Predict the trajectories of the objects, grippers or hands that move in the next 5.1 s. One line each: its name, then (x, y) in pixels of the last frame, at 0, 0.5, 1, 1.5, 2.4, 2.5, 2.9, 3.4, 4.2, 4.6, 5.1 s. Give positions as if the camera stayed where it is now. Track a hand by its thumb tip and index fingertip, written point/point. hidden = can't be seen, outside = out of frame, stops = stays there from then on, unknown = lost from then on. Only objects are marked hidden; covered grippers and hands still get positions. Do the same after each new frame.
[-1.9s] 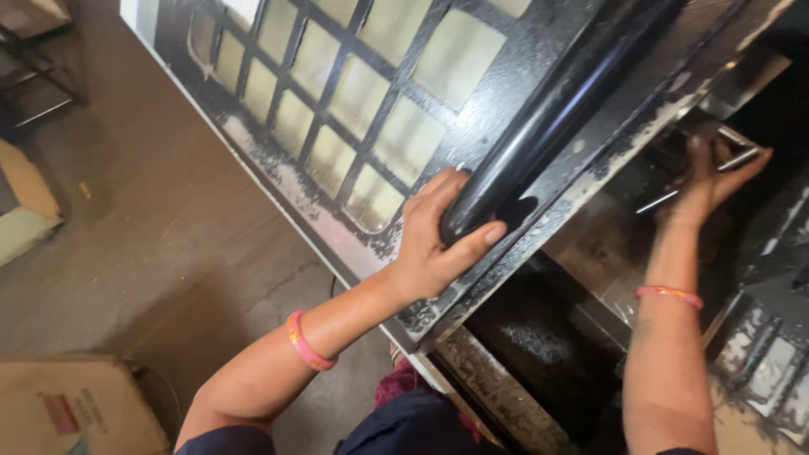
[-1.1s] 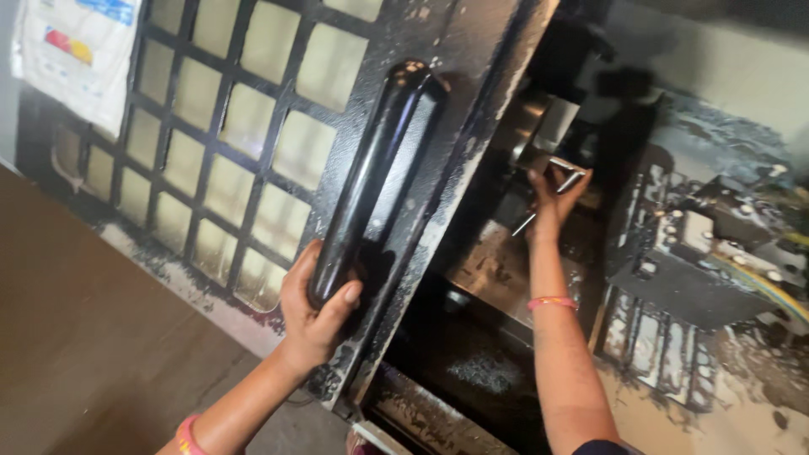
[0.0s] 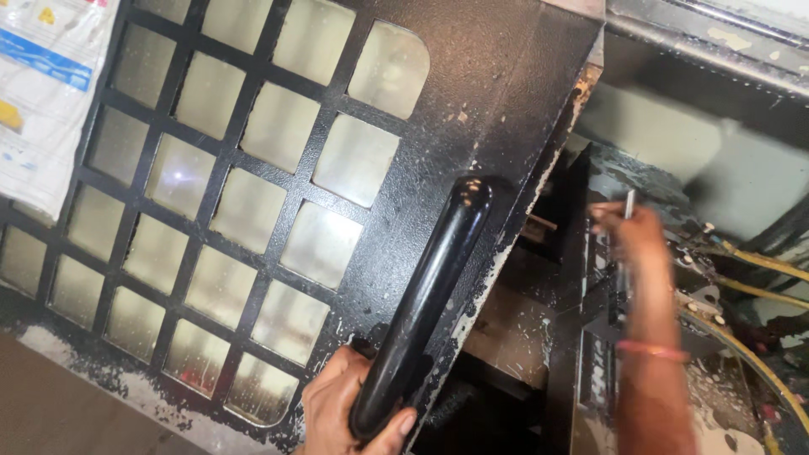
black sliding machine door with grid window: (174, 303) (179, 304) (178, 312) (107, 289) (78, 346) (84, 352) (92, 339) (60, 313) (142, 270) (62, 370) (62, 370)
steel rod: (627, 227) (685, 245) (627, 223) (575, 221) outside outside outside outside outside outside outside
left hand: (407, 414)/(396, 373) (417, 418)/(389, 384) (410, 420)/(392, 381) (409, 402)/(389, 375) (420, 356)/(401, 325) (428, 360)/(412, 328) (436, 393)/(402, 329) (391, 445)/(396, 379) (411, 435)/(433, 397) outside outside
right hand: (602, 216)/(598, 209) (652, 249)/(653, 242) (581, 227)/(598, 222) (559, 224)/(561, 215) outside outside outside outside outside outside outside

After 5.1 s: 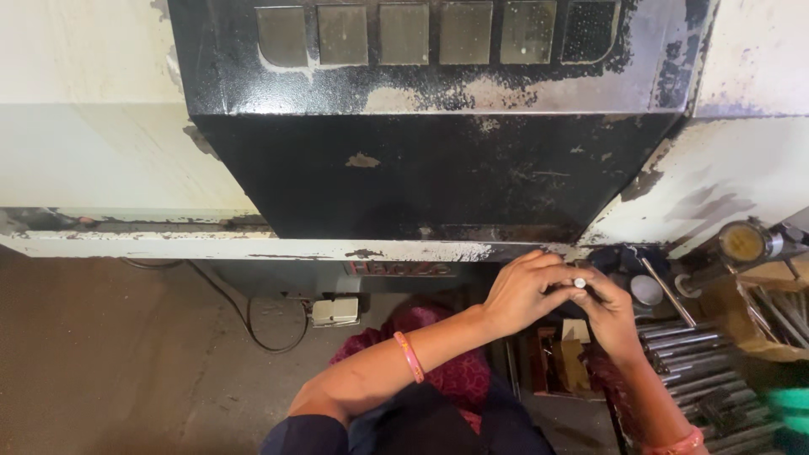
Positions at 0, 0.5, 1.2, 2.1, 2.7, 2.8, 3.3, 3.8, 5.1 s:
steel rod: (585, 288) (584, 290) (582, 293) (687, 298) (683, 291) (678, 289) (686, 292) (689, 289) (692, 287)
left hand: (573, 294)/(585, 273) (557, 265)/(562, 230) (537, 226)/(580, 215) (409, 78)/(376, 38) (405, 90)/(377, 52) (405, 89)/(378, 50) (404, 92)/(376, 54) stops
right hand: (574, 291)/(569, 278) (741, 307)/(712, 303) (571, 287)/(575, 278) (662, 292)/(676, 279) (659, 285)/(670, 276) (657, 284)/(669, 275) (663, 290)/(674, 282) (665, 287)/(679, 279) (663, 281)/(682, 276)

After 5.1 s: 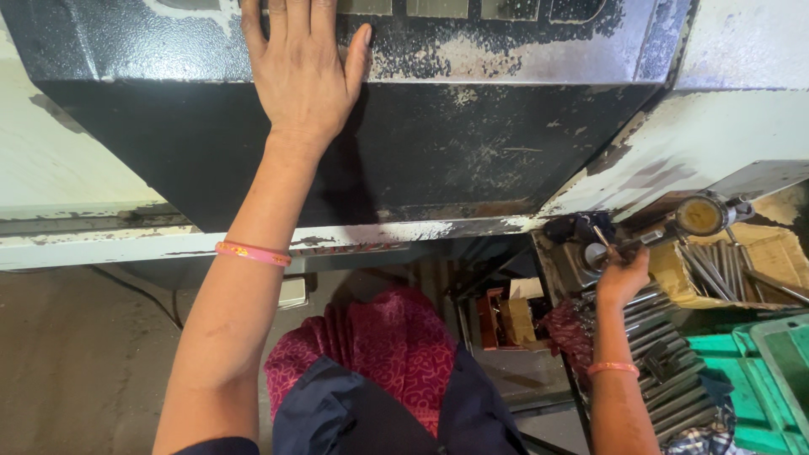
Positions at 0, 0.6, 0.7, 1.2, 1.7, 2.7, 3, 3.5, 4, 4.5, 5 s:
steel rod: (636, 244) (636, 260) (641, 284) (660, 360) (660, 343) (457, 259) (454, 261) (517, 295) outside (765, 384) hidden
small black gauge block: hidden hidden hidden hidden hidden (431, 255) (430, 258) (396, 232) (330, 221) (319, 247) (358, 257)
left hand: (359, 32)/outside (356, 38)/outside (356, 40)/outside (352, 43)/outside (369, 56)/outside (402, 230)/(455, 239) (411, 234)/(449, 237) (366, 198)/(417, 215) (290, 201)/(344, 207) (284, 228)/(330, 230) (330, 230)/(373, 242)
right hand: (610, 239)/(627, 234) (613, 256)/(634, 248) (616, 277)/(630, 272) (635, 354)/(662, 367) (634, 332)/(644, 343) (464, 266)/(446, 271) (460, 268)/(444, 278) (519, 302)/(508, 298) (800, 368)/outside (768, 378)/(774, 372) (788, 376)/(789, 368)

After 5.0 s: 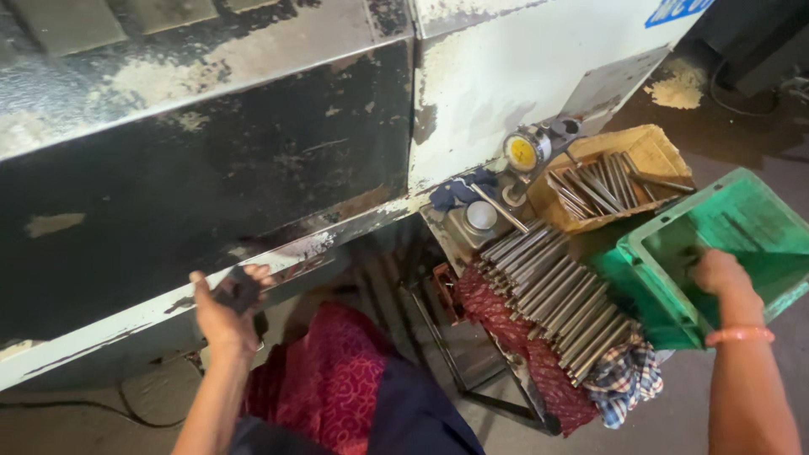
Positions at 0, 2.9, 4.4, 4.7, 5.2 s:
steel rod: hidden (577, 278) outside outside outside
left hand: (190, 276)/(250, 269) (5, 43)/outside outside outside outside
right hand: (687, 250)/(687, 242) (565, 252)/(561, 244) outside outside outside

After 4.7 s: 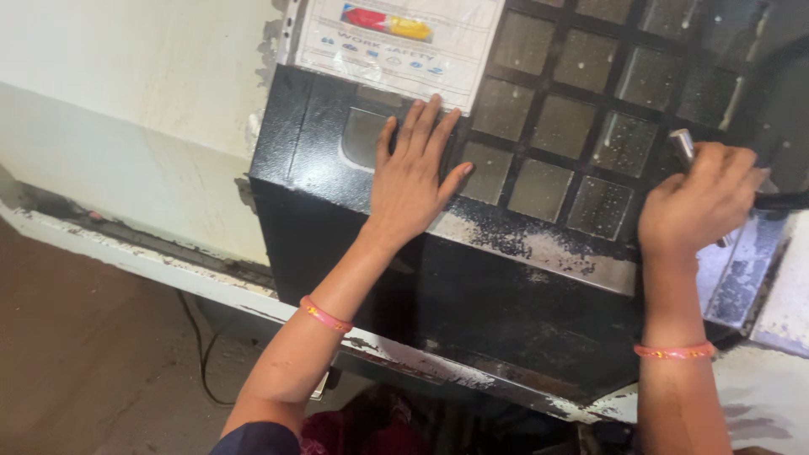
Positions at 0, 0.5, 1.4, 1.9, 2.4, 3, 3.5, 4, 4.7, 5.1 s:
steel rod: (702, 187) (707, 186) (706, 188) (707, 187) (707, 188) (601, 207) (405, 313) (445, 251) (501, 210) (626, 143)
left hand: (470, 166)/(453, 109) (471, 166)/(453, 111) (472, 167)/(454, 112) (471, 167)/(453, 111) (471, 167)/(453, 111) (471, 162)/(451, 108) (458, 169)/(438, 115) (455, 171)/(441, 129) (462, 162)/(446, 108) (458, 160)/(443, 106)
right hand: (689, 192)/(694, 168) (692, 198)/(698, 172) (692, 201)/(698, 174) (691, 201)/(697, 176) (690, 201)/(697, 172) (600, 211)/(594, 188) (388, 319)/(327, 284) (425, 254)/(400, 205) (478, 213)/(486, 181) (589, 147)/(608, 133)

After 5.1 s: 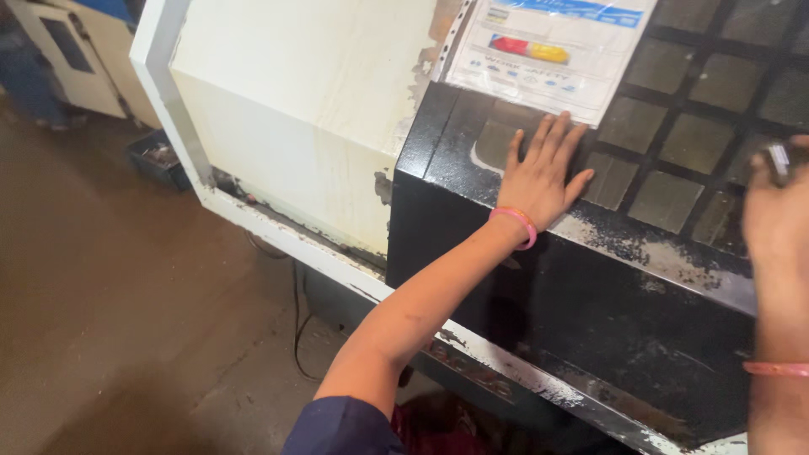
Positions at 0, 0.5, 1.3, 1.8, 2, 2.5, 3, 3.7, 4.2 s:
steel rod: (782, 167) (789, 218) (784, 220) (786, 219) (789, 219) (794, 221) (801, 220) (805, 221) (808, 221)
left hand: (588, 172)/(579, 122) (587, 177)/(580, 126) (754, 334)/outside (666, 301)/(746, 275) (680, 300)/(741, 261) (668, 212)/(675, 148) (659, 191)/(650, 133) stops
right hand: (734, 169)/(760, 156) (775, 175)/(785, 170) (773, 178)/(787, 168) (773, 176)/(787, 166) (774, 174)/(787, 165) (776, 176)/(789, 170) (779, 195)/(789, 176) (780, 198)/(792, 179) (784, 200)/(794, 182)

